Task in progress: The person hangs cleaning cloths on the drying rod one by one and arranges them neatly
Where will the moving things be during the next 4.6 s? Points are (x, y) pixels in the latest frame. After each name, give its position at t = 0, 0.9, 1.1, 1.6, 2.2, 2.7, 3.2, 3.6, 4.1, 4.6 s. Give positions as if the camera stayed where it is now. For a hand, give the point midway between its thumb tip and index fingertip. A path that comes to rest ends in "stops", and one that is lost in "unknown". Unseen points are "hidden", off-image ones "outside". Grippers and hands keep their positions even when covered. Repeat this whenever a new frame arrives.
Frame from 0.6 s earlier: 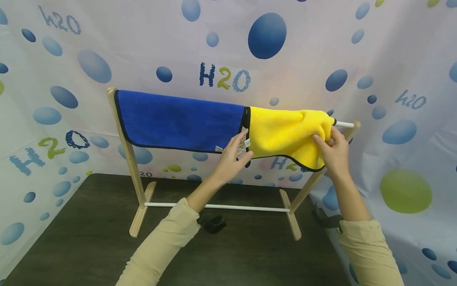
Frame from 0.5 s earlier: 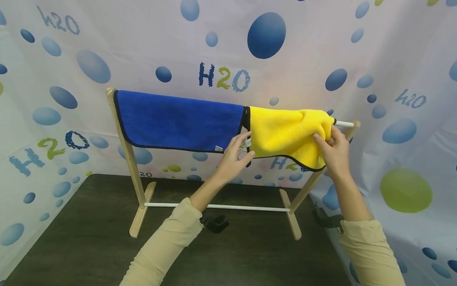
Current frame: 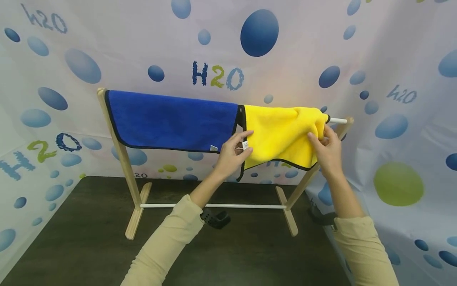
yellow cleaning cloth with black trim: (283, 136) (281, 138) (280, 139) (282, 141) (288, 138) stops
left hand: (253, 141) (251, 135) (249, 135) (246, 134) (243, 132) (240, 131) (242, 127) (242, 127) (242, 134) (239, 141)
right hand: (314, 127) (322, 129) (318, 128) (325, 134) (342, 127) (352, 129) (352, 132) (344, 139) (336, 147) (333, 153)

